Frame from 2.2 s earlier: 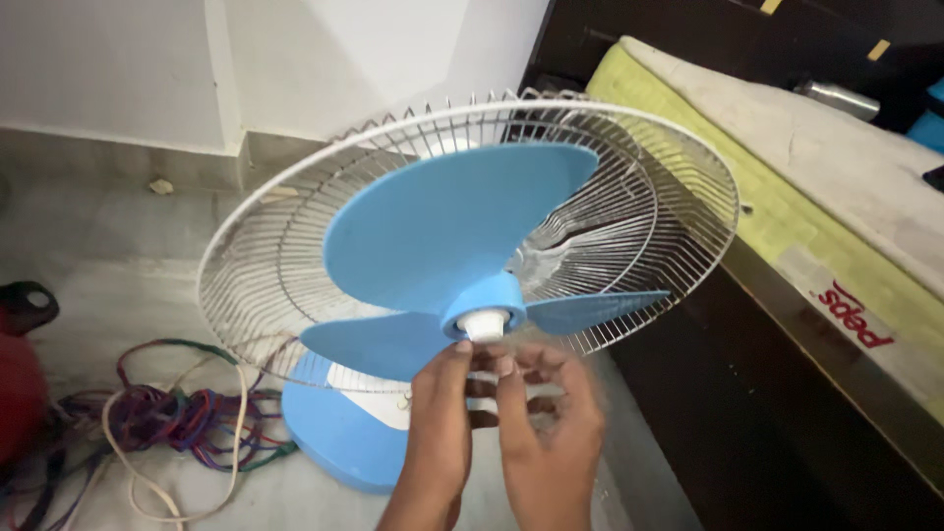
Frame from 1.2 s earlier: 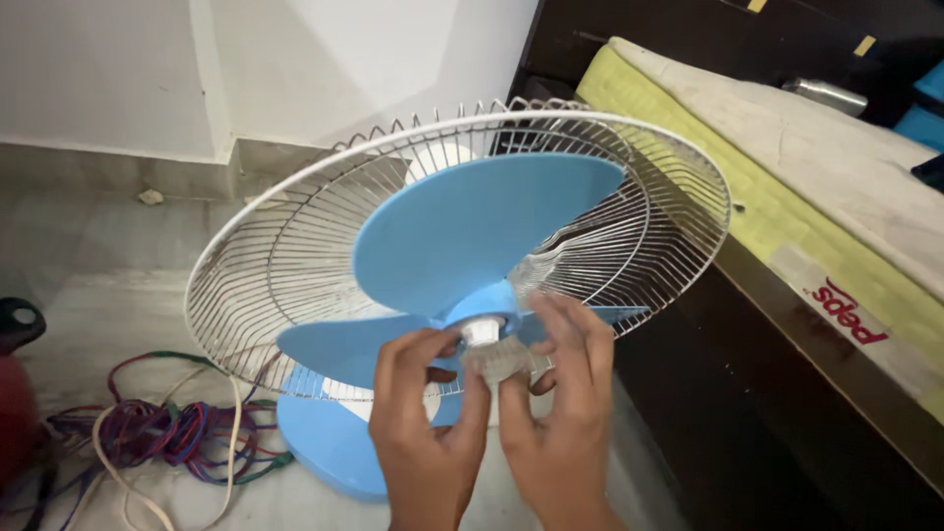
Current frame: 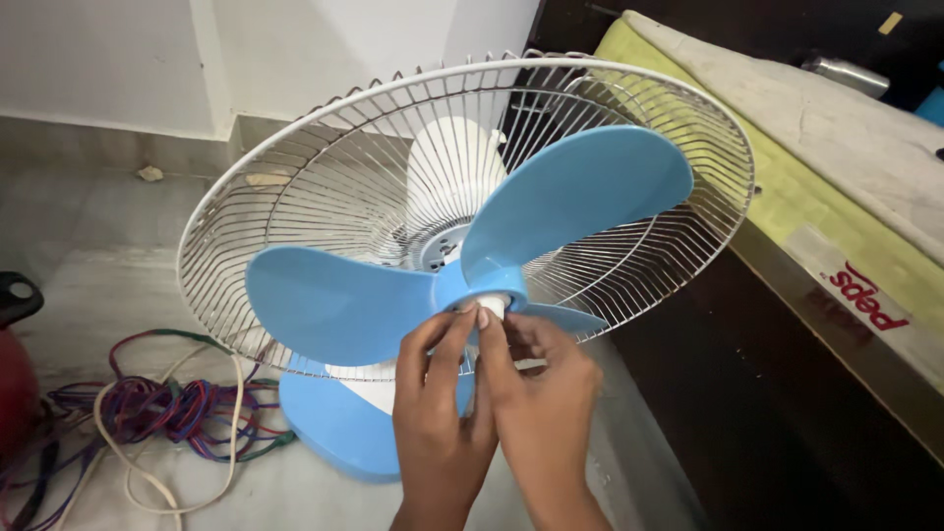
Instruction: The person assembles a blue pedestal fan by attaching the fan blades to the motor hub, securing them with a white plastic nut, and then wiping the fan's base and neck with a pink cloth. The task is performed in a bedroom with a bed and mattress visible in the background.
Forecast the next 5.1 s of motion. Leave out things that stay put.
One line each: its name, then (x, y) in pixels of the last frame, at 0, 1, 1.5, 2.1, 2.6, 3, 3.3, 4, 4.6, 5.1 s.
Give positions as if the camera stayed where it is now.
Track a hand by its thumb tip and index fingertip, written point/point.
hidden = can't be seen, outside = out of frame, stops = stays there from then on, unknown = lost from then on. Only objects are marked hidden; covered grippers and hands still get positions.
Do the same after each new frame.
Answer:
blue and white table fan: (454, 251) (454, 251) (454, 251) (454, 251) (454, 251) (454, 251) (454, 251) (454, 251) (454, 251) (461, 269)
left hand: (483, 363)/(467, 308) (492, 383)/(469, 318) (503, 390)/(457, 331) (504, 385)/(462, 315) (483, 387)/(462, 324) (488, 384)/(449, 321) (491, 387)/(455, 320) (460, 382)/(475, 317) (467, 378)/(464, 316) (460, 381)/(475, 315)
right hand: (488, 323)/(495, 323) (519, 358)/(534, 296) (490, 348)/(517, 335) (501, 347)/(486, 318) (505, 355)/(508, 321) (474, 329)/(504, 313) (474, 339)/(496, 316) (497, 344)/(492, 333) (477, 330)/(495, 322) (506, 345)/(513, 310)

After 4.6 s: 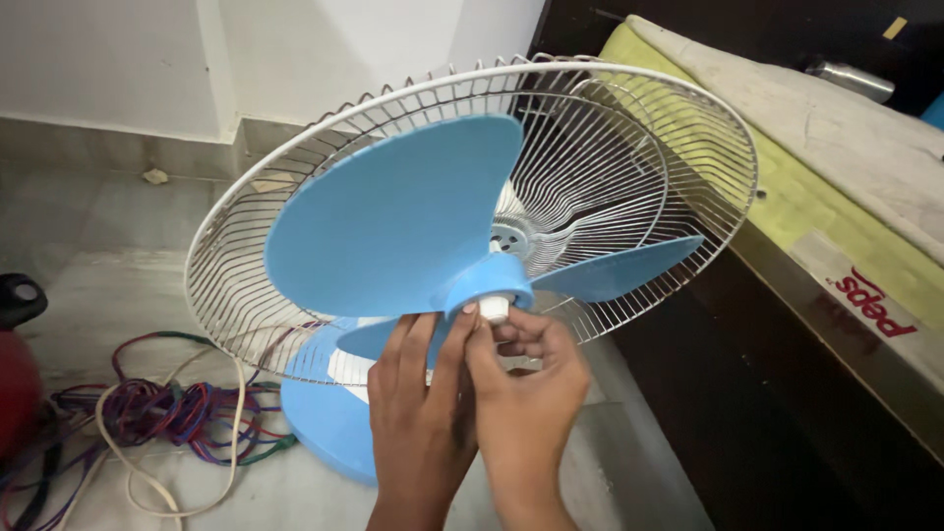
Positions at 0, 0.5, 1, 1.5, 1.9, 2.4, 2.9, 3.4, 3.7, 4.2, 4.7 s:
blue and white table fan: (469, 251) (462, 261) (460, 259) (455, 263) (451, 254) (457, 251) (451, 255) (450, 258) (465, 275) stops
blue three-blade fan rotor: (484, 276) (485, 279) (482, 282) (475, 287) (478, 275) (480, 282) (477, 280) (482, 277) (483, 292) (471, 290) (466, 291)
white plastic nut: (494, 308) (499, 306) (494, 307) (494, 307) (494, 307) (480, 316) (489, 313) (485, 314) (484, 324) (470, 322) (472, 323)
left hand: (468, 372)/(464, 310) (460, 375)/(475, 309) (448, 377)/(476, 313) (442, 383)/(473, 318) (444, 379)/(468, 311) (443, 366)/(451, 294) (445, 377)/(460, 286) (448, 376)/(469, 287) (462, 358)/(445, 345) (489, 327)/(488, 351) (465, 321)/(495, 346)
right hand: (477, 324)/(496, 317) (506, 339)/(513, 304) (508, 329)/(519, 263) (503, 337)/(507, 257) (490, 338)/(507, 293) (492, 310)/(476, 332) (477, 328)/(501, 324) (480, 340)/(499, 316) (509, 309)/(520, 279) (523, 315)/(517, 269) (525, 322)/(513, 271)

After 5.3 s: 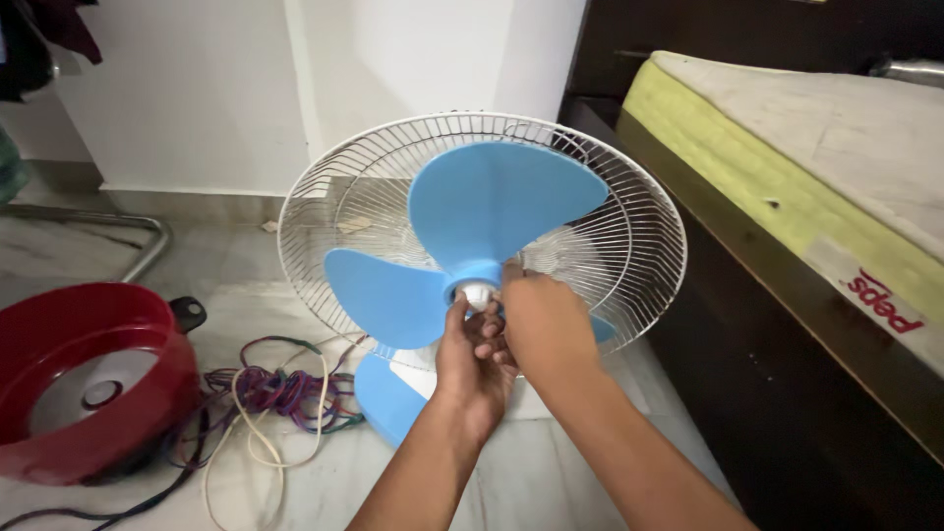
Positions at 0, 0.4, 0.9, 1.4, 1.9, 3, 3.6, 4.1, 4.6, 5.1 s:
blue three-blade fan rotor: (476, 271) (475, 272) (476, 273) (475, 272) (479, 269) (479, 269) (475, 269) (498, 270) stops
white plastic nut: (476, 296) (472, 298) (472, 300) (478, 301) (476, 300) (478, 295) (474, 294) (517, 290) stops
pink cloth: hidden hidden hidden hidden hidden hidden hidden hidden (553, 450) (708, 136)
left hand: (463, 299)/(487, 315) (489, 304)/(480, 321) (491, 299)/(470, 325) (466, 304)/(489, 323) (457, 302)/(493, 316) (463, 297)/(501, 318) (461, 296)/(486, 314) (476, 280)/(472, 309) (531, 81)/(494, 145) (518, 211)/(513, 172)
right hand: (513, 307)/(516, 290) (508, 312)/(516, 309) (495, 310)/(508, 313) (498, 309)/(512, 305) (509, 314)/(518, 303) (573, 349)/(584, 322) (528, 311)/(512, 270) (562, 411)/(561, 370) (602, 459)/(598, 435) (609, 169)/(571, 75)

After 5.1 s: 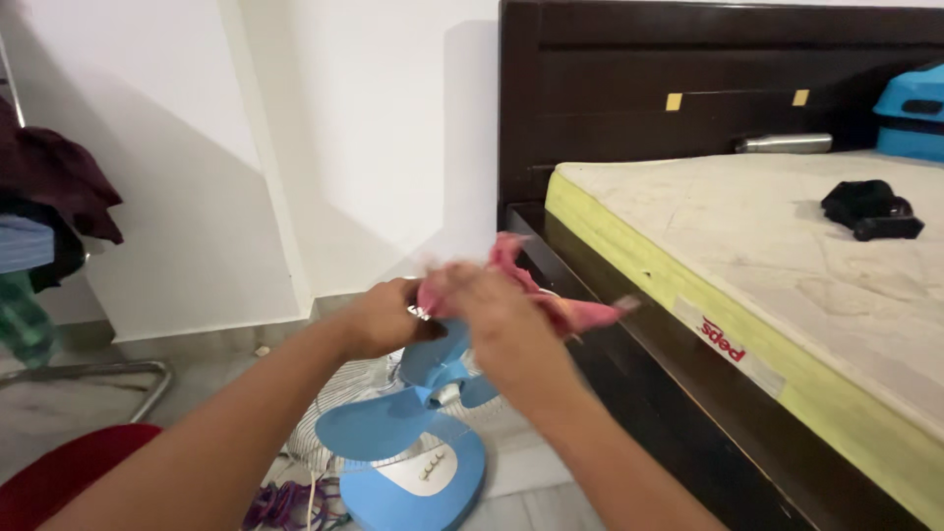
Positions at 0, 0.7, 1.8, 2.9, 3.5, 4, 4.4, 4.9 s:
blue and white table fan: (420, 381) (417, 384) (426, 377) (442, 344) (438, 331) (407, 370) stops
pink cloth: (524, 288) (517, 288) (481, 376) (465, 392) (539, 403) (530, 400) (537, 462) (539, 436)
left hand: (440, 335)/(438, 304) (432, 336)/(437, 303) (430, 327)/(434, 305) (460, 225)/(437, 234) (393, 360)/(382, 310) (446, 358)/(422, 338) (324, 428)/(441, 410) (436, 433)/(473, 366)
right hand: (473, 314)/(435, 268) (467, 317)/(421, 293) (476, 391)/(492, 361) (443, 384)/(468, 359) (532, 370)/(537, 364) (544, 376)/(551, 354) (550, 446)/(560, 416) (559, 411)/(571, 386)

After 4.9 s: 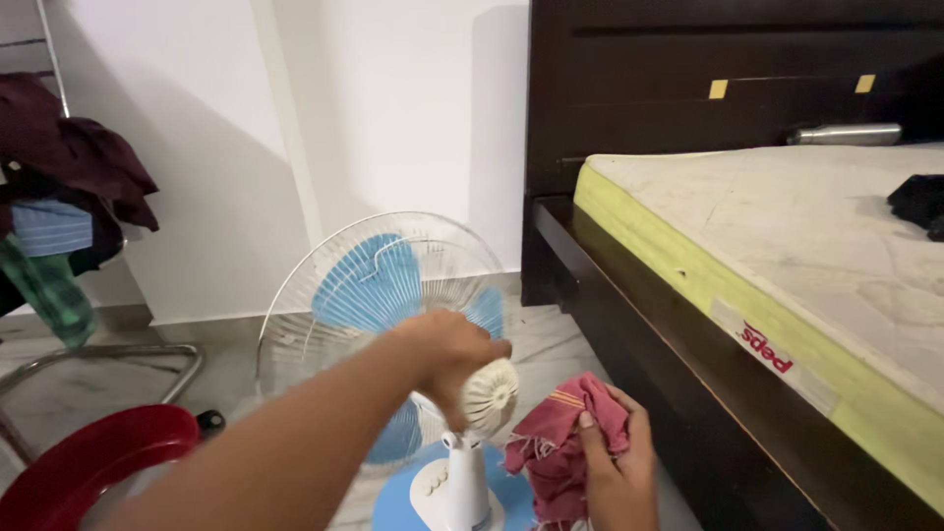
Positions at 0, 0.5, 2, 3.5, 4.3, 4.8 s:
blue and white table fan: (420, 369) (428, 346) (439, 352) (436, 363) (438, 363) (429, 369)
pink cloth: (563, 442) (566, 412) (401, 411) (503, 380) (504, 475) (497, 445)
left hand: (450, 432)/(493, 362) (422, 226)/(411, 185) (436, 358)/(477, 321) (405, 395)/(463, 337) (426, 374)/(461, 341) (407, 402)/(462, 344)
right hand: (587, 416)/(601, 388) (584, 400)/(606, 370) (420, 423)/(423, 387) (487, 346)/(465, 326) (523, 456)/(504, 414) (503, 434)/(511, 400)

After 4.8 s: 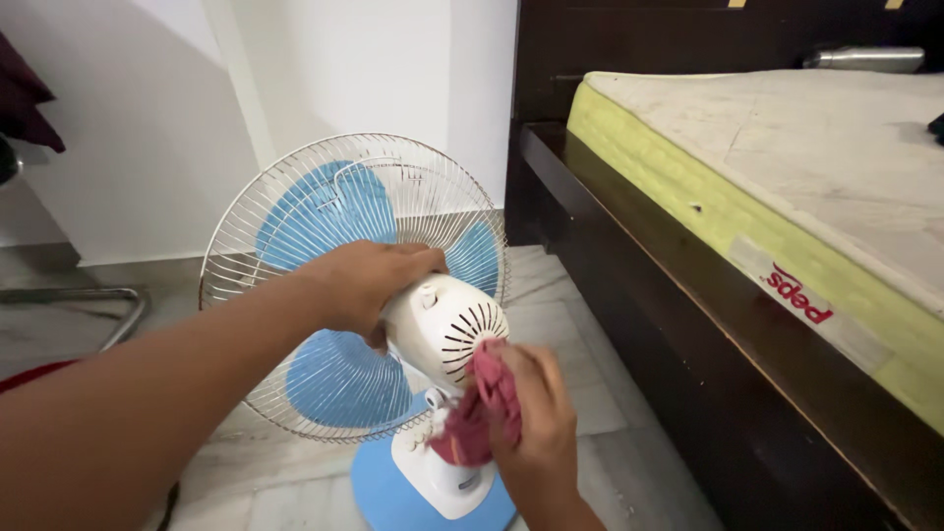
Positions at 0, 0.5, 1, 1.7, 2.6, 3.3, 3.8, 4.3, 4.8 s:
pink cloth: (481, 401) (489, 382) (532, 447) (489, 462) (462, 412) (453, 429) (455, 470) (452, 443) (431, 495)
left hand: (374, 352)/(439, 284) (379, 350)/(441, 286) (417, 398)/(419, 311) (448, 452)/(439, 436) (450, 433)/(458, 412) (446, 448)/(438, 414) (439, 479)/(435, 468) (461, 451)/(439, 423) (450, 520)/(444, 496)
right hand: (489, 388)/(498, 349) (492, 360)/(499, 322) (540, 401)/(544, 379) (506, 428)/(514, 423) (468, 475)/(489, 411) (467, 484)/(482, 421) (468, 507)/(484, 456) (479, 476)/(485, 432) (470, 521)/(466, 507)

